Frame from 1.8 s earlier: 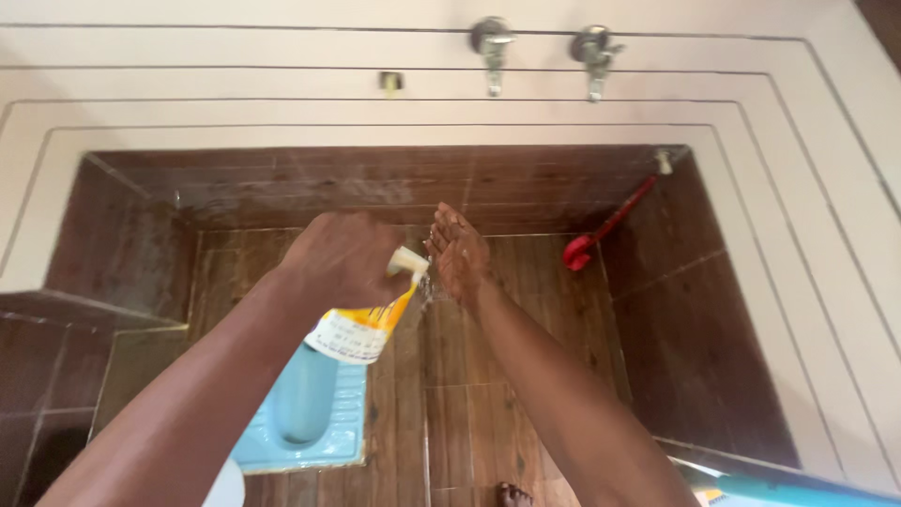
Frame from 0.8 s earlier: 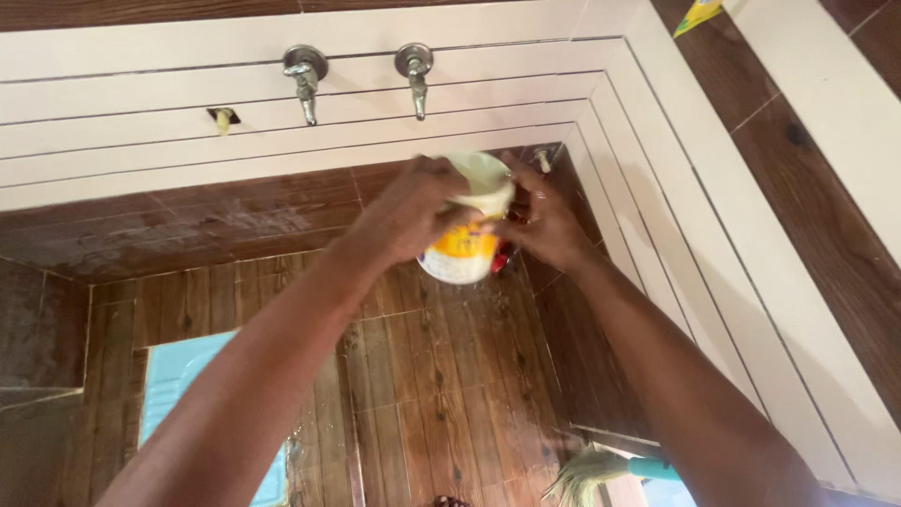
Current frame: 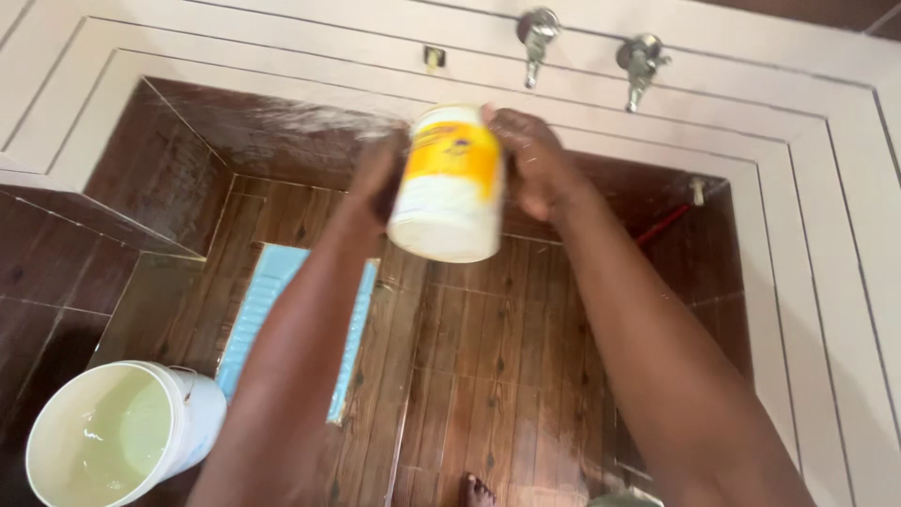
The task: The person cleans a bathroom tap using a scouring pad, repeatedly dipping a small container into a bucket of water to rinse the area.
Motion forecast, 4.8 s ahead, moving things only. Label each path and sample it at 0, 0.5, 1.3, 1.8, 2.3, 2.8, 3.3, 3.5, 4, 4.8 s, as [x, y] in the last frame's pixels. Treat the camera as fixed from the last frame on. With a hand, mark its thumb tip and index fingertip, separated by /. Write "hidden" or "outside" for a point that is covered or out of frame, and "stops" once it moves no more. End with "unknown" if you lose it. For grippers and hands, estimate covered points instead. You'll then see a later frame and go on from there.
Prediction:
small white plastic container with yellow label: [448, 183] [232, 294] [137, 477] [185, 416] [129, 445] [26, 305] [3, 373] [102, 408] [166, 455] [8, 398]
left hand: [405, 129]/[422, 143] [229, 296]/[228, 229] [172, 466]/[169, 459] [182, 425]/[170, 423] [132, 457]/[122, 426] [34, 274]/outside [16, 398]/outside [116, 427]/[93, 424] [204, 436]/[199, 423] [36, 361]/[3, 353]
right hand: [504, 116]/[485, 133] [234, 264]/[235, 242] [246, 385]/[247, 371] [296, 386]/[299, 378] [335, 348]/[334, 345] [137, 164]/[129, 155] [90, 294]/[93, 287] [143, 314]/[146, 311] [267, 337]/[267, 341] [220, 264]/[232, 262]

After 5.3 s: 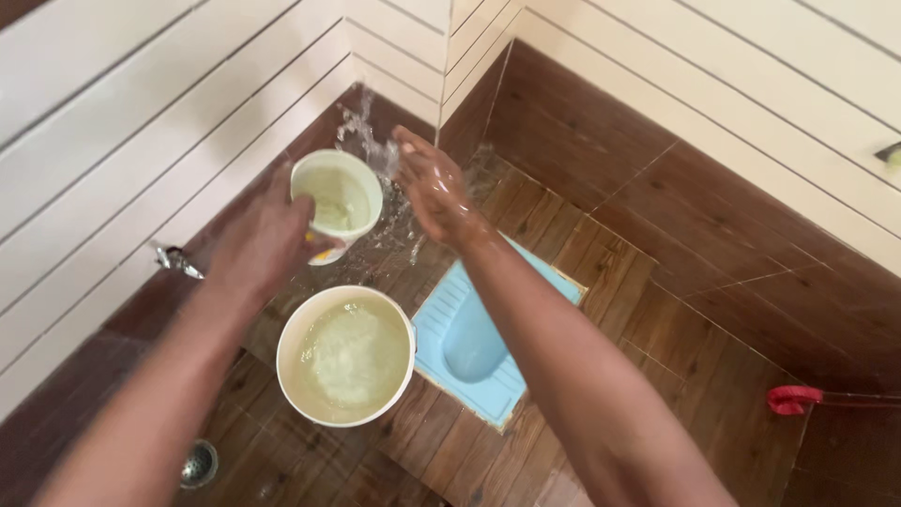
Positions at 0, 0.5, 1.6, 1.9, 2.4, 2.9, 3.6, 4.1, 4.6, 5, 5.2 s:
small white plastic container with yellow label: [335, 206] [361, 348] [547, 371] outside outside outside hidden [544, 251] outside hidden hidden
left hand: [332, 254]/[300, 229] [373, 369]/[355, 354] [530, 419]/[515, 397] outside outside outside outside outside outside outside outside
right hand: [408, 156]/[402, 129] [488, 254]/[480, 247] [586, 437]/[587, 337] outside unknown

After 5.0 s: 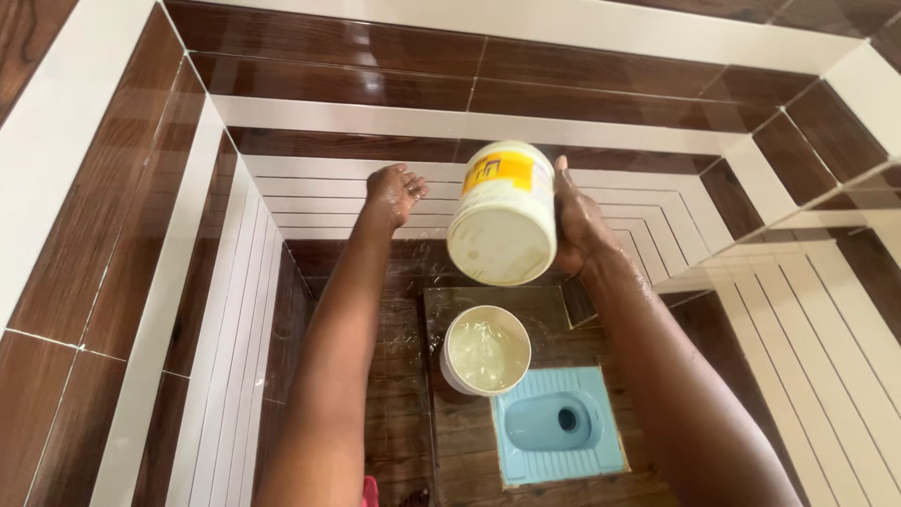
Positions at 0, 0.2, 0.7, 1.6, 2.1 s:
small white plastic container with yellow label: [504, 214] [497, 240] [601, 317] outside [724, 489]
left hand: [401, 168]/[408, 169] [406, 183]/[407, 175] [517, 236]/[522, 229] outside [718, 499]/[711, 465]
right hand: [563, 160]/[518, 178] [561, 190]/[535, 212] [638, 302]/[638, 314] outside outside

